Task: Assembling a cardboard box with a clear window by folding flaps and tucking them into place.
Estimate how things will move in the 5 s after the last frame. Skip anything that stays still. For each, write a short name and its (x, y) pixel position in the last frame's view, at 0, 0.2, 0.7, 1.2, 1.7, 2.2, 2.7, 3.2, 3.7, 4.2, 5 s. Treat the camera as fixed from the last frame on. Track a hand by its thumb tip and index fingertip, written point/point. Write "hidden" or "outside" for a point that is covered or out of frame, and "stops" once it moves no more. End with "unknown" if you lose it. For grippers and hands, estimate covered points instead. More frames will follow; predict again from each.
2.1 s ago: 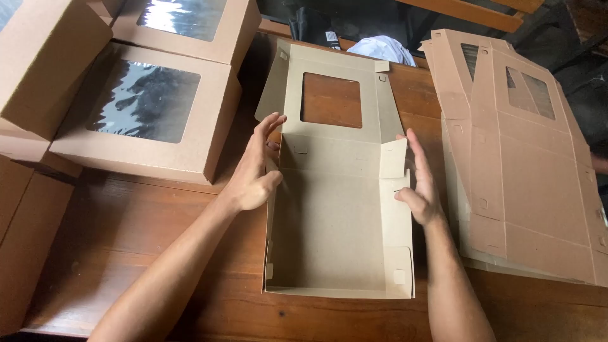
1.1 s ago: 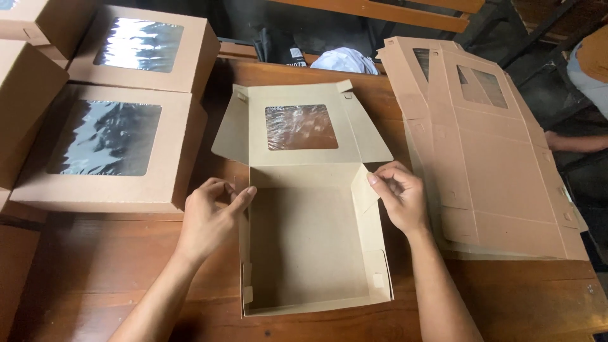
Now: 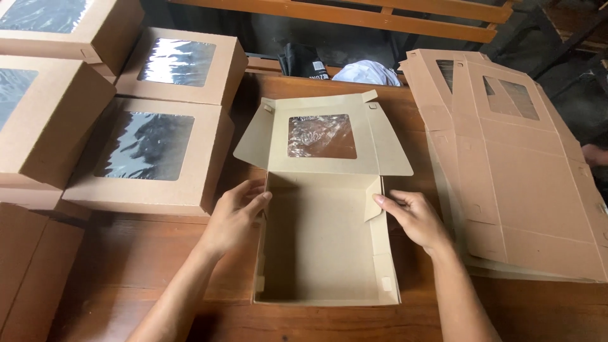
cardboard box with clear window lid: (324, 191) (315, 187) (313, 187) (303, 187) (302, 186) (302, 190) (302, 190) (303, 191) (303, 189) (304, 188) (309, 189)
left hand: (271, 194)/(270, 184) (262, 187)/(256, 174) (317, 205)/(314, 185) (363, 199)/(368, 192) (366, 188)/(369, 186) (351, 192)/(352, 183) (354, 195)/(360, 188) (359, 199)/(362, 187) (362, 204)/(360, 192) (359, 197)/(364, 193) (358, 208)/(367, 197)
right hand: (382, 199)/(382, 206) (372, 201)/(370, 207) (365, 198)/(367, 199) (359, 203)/(358, 197) (359, 196)/(356, 197) (364, 198)/(361, 199) (366, 201)/(363, 205) (363, 197)/(362, 209) (366, 204)/(368, 202) (371, 196)/(366, 200) (368, 195)/(366, 200)

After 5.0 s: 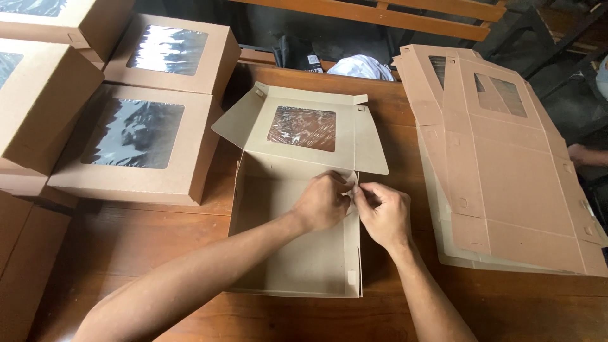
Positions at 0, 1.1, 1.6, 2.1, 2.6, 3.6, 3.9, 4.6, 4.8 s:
cardboard box with clear window lid: (299, 181) (316, 197) (325, 194) (325, 182) (313, 182) (325, 188) (324, 188) (320, 195) (320, 195)
left hand: (348, 199)/(356, 190) (259, 176)/(246, 192) (275, 207)/(261, 198) (267, 208)/(264, 177) (268, 208)/(267, 173) (266, 196)/(270, 192) (265, 198)/(271, 188) (260, 189)/(269, 195) (261, 189)/(268, 197)
right hand: (357, 187)/(355, 192) (372, 207)/(385, 227) (379, 196)/(390, 216) (387, 175)/(391, 194) (312, 183)/(319, 187) (288, 191)/(284, 183) (287, 196)/(281, 187) (282, 204)/(277, 196) (282, 204)/(277, 196)

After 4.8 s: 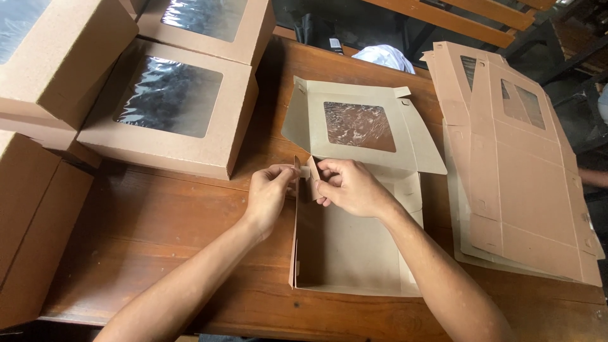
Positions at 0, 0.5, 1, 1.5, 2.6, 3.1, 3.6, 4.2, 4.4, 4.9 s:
right hand: (319, 188)/(312, 179) (316, 188)/(311, 180) (307, 194)/(311, 170) (306, 199)/(308, 168) (303, 197)/(307, 166) (304, 201)/(310, 169) (302, 199)/(308, 170) (317, 184)/(315, 168) (317, 184)/(317, 165) (311, 188)/(312, 166)

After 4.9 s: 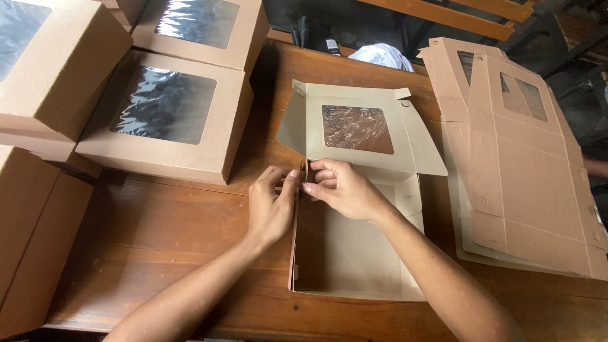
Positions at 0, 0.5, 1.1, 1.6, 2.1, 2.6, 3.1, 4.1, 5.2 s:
cardboard box with clear window lid: (357, 186) (356, 186) (357, 187) (356, 189) (350, 192) (343, 194) (340, 205) (336, 190) (339, 178)
left hand: (295, 172)/(300, 182) (292, 170)/(300, 187) (289, 170)/(302, 181) (311, 181)/(299, 189) (294, 191)/(284, 206) (284, 192)/(277, 204) (286, 199)/(274, 212) (276, 191)/(269, 203) (274, 186)/(268, 201)
right hand: (306, 189)/(307, 167) (298, 187)/(305, 170) (301, 199)/(308, 171) (317, 216)/(305, 198) (342, 215)/(332, 196) (449, 146)/(435, 162) (418, 177)/(412, 160) (407, 175)/(417, 147) (406, 168)/(419, 153)

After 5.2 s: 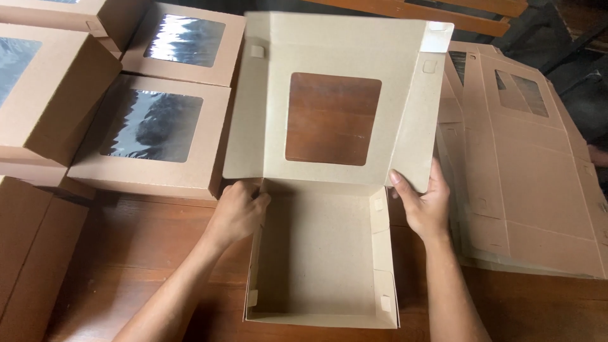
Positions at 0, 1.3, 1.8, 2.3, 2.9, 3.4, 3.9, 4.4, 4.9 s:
cardboard box with clear window lid: (326, 188) (337, 172) (320, 182) (324, 177) (324, 180) (328, 178) (322, 176) (317, 178) (321, 182)
left hand: (262, 198)/(258, 214) (266, 168)/(228, 138) (245, 164)/(247, 141) (271, 184)/(241, 132) (241, 170)/(238, 175) (243, 179)/(251, 187) (239, 172)/(233, 184) (242, 176)/(229, 193) (248, 198)/(246, 208)
right hand: (392, 174)/(405, 158) (401, 169)/(416, 163) (436, 191)/(474, 188) (441, 205)/(452, 195) (443, 194)/(433, 197) (432, 183)/(445, 201) (401, 229)/(417, 203) (397, 214)/(412, 195) (416, 204)/(428, 197)

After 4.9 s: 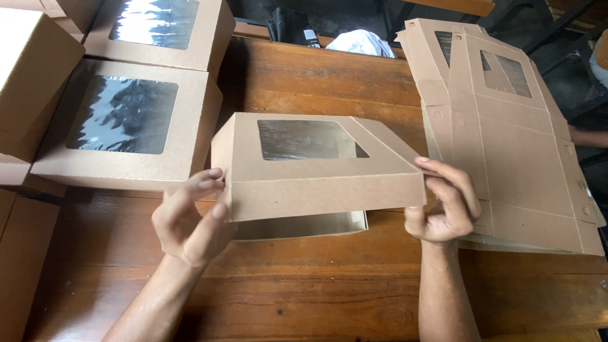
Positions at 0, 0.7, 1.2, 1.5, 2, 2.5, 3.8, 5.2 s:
cardboard box with clear window lid: (307, 173) (316, 184) (320, 181) (318, 177) (322, 177) (326, 145) (293, 128) (292, 90)
left hand: (230, 193)/(228, 204) (239, 213)/(235, 197) (246, 217)/(240, 199) (246, 247)/(242, 205) (238, 194)/(235, 198) (257, 178)/(262, 161) (320, 190)/(314, 196) (351, 133)/(348, 126)
right hand: (405, 193)/(417, 184) (473, 200)/(450, 192) (446, 210)/(437, 185) (468, 235)/(449, 196) (424, 209)/(442, 196) (386, 183)/(408, 185) (357, 189)/(352, 179) (380, 118)/(378, 116)

